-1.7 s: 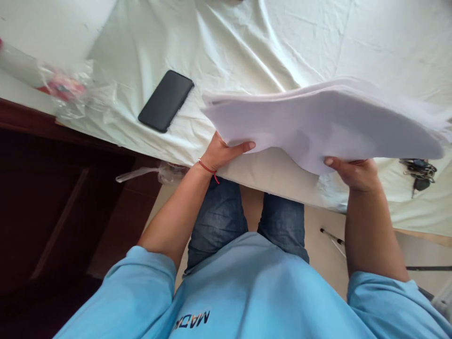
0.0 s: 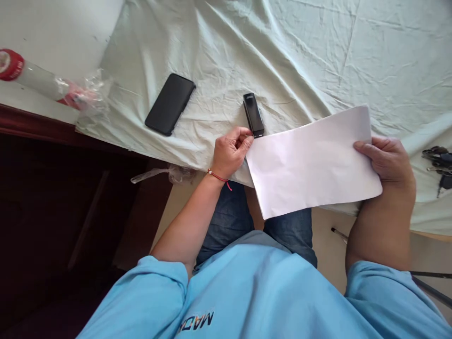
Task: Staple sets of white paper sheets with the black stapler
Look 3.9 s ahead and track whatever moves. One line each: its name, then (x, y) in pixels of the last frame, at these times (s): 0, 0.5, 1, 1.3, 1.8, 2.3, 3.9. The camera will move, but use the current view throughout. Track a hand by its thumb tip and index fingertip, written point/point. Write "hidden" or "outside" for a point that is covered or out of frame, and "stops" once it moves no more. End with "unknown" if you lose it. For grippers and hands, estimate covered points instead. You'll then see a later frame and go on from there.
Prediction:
stack of white paper sheets: (313, 162) (316, 159) (319, 158) (319, 156) (318, 156) (317, 160) (332, 109)
black stapler: (254, 114) (254, 114) (254, 114) (254, 114) (254, 114) (279, 81) (270, 67)
left hand: (253, 139)/(253, 139) (246, 135)/(248, 132) (248, 135)/(259, 125) (248, 137)/(261, 129) (268, 137)/(262, 112) (280, 101)/(289, 86) (282, 97)/(268, 104)
right hand: (351, 146)/(350, 145) (358, 140)/(355, 140) (360, 138)/(357, 135) (362, 137)/(358, 134) (360, 138)/(356, 132) (362, 139)/(359, 134) (380, 117)/(384, 118)

